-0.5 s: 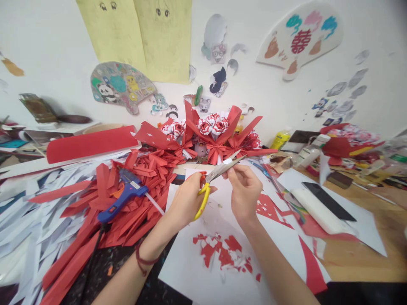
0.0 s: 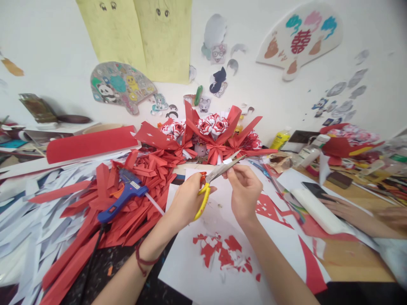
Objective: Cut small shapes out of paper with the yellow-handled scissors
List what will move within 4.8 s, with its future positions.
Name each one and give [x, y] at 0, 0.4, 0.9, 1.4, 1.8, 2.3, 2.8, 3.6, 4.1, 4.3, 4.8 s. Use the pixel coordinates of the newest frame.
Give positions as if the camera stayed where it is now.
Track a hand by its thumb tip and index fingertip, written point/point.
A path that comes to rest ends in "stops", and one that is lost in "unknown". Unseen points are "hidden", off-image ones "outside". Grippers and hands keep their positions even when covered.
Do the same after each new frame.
yellow-handled scissors: [209, 178] [209, 178] [209, 179] [204, 173] [194, 168] [196, 172] [203, 174] [205, 175] [193, 168] stops
small paper piece: [228, 168] [228, 168] [228, 168] [223, 169] [224, 169] [240, 164] [246, 164] [237, 171] [208, 179] stops
left hand: [213, 187]/[203, 188] [214, 187]/[203, 189] [215, 187]/[203, 190] [210, 180]/[200, 185] [202, 174]/[192, 182] [201, 178]/[191, 178] [206, 179]/[193, 169] [194, 174]/[194, 170] [208, 179]/[201, 174] stops
right hand: [230, 169]/[231, 168] [230, 170]/[231, 168] [229, 169]/[230, 168] [226, 168]/[226, 167] [231, 165]/[229, 166] [246, 163]/[243, 164] [257, 162]/[254, 165] [237, 163]/[235, 165] [209, 180]/[210, 180] [207, 182]/[208, 181] [207, 183]/[207, 181]

